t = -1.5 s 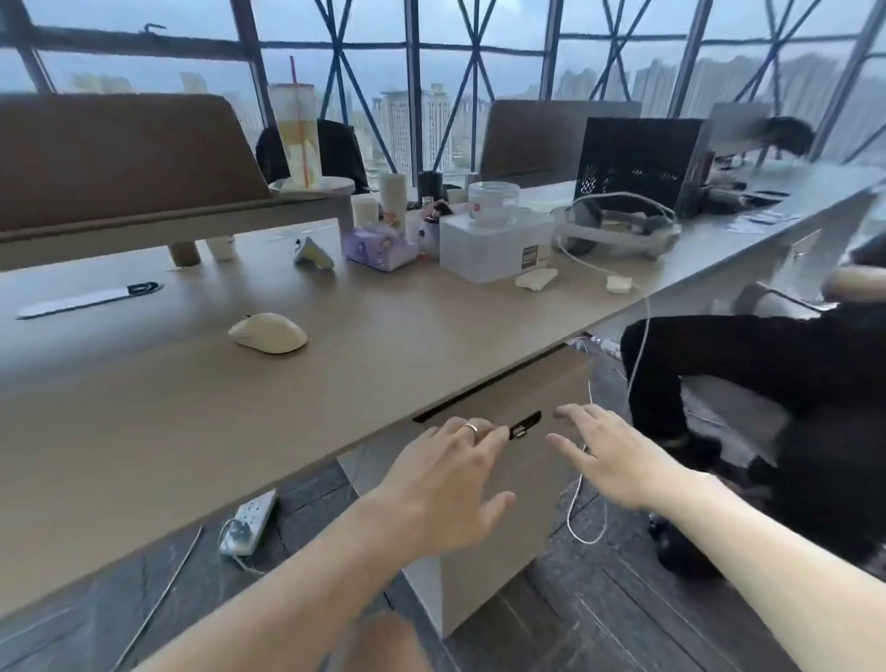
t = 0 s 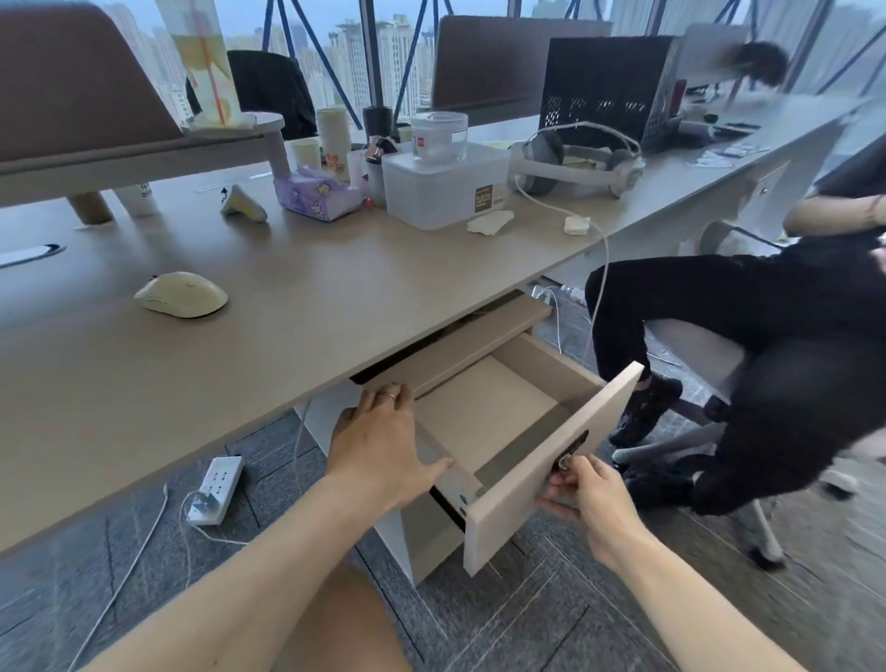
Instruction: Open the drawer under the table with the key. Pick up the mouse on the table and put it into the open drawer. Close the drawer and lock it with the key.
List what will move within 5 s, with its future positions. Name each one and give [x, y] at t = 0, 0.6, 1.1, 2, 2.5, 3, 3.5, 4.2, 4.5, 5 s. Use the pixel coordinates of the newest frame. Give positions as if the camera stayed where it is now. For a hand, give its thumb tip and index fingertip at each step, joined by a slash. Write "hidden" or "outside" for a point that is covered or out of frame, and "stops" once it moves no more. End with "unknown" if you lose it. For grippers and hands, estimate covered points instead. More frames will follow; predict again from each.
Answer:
cream computer mouse: [181, 295] [181, 295] [181, 295] [158, 287] [380, 262] [529, 354] [484, 413] [475, 426] stops
left hand: [458, 452]/[406, 377] [463, 455]/[412, 378] [167, 363]/[131, 325] [96, 374]/[80, 344] [176, 379]/[166, 330] [461, 451]/[422, 373] [469, 456]/[413, 373] stops
right hand: [570, 465]/[555, 467] [598, 449]/[588, 474] [295, 325]/[306, 307] [162, 303]/[152, 264] [380, 286]/[383, 236] [525, 377]/[532, 332] [492, 430]/[486, 391] [499, 449]/[482, 404] [503, 448]/[481, 396] [564, 423]/[581, 361]

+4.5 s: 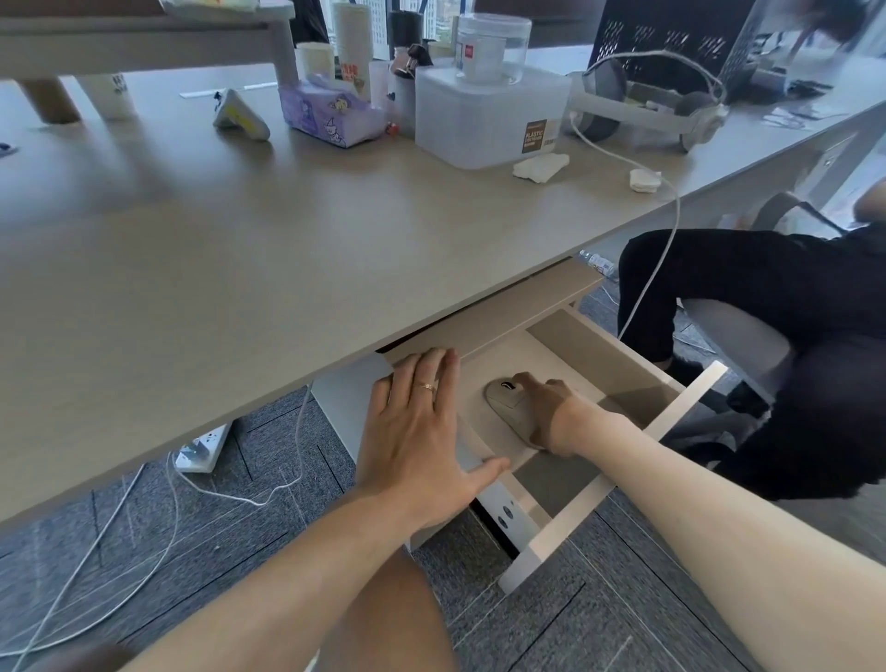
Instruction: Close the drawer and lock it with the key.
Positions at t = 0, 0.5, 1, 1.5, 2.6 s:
cream computer mouse: [514, 407] [530, 419] [530, 419] [530, 419] hidden
light wooden drawer: [579, 471] [579, 471] [592, 462] [532, 387] [496, 367]
small metal key: [635, 485] [635, 485] [635, 485] [545, 396] [506, 363]
left hand: [511, 457]/[449, 350] [519, 456]/[455, 345] [551, 468]/[456, 353] [477, 418]/[458, 350] [406, 398]/[454, 353]
right hand: [538, 438]/[515, 375] [629, 424]/[659, 352] [615, 425]/[620, 416] [545, 362]/[550, 356] [502, 358]/[506, 343]

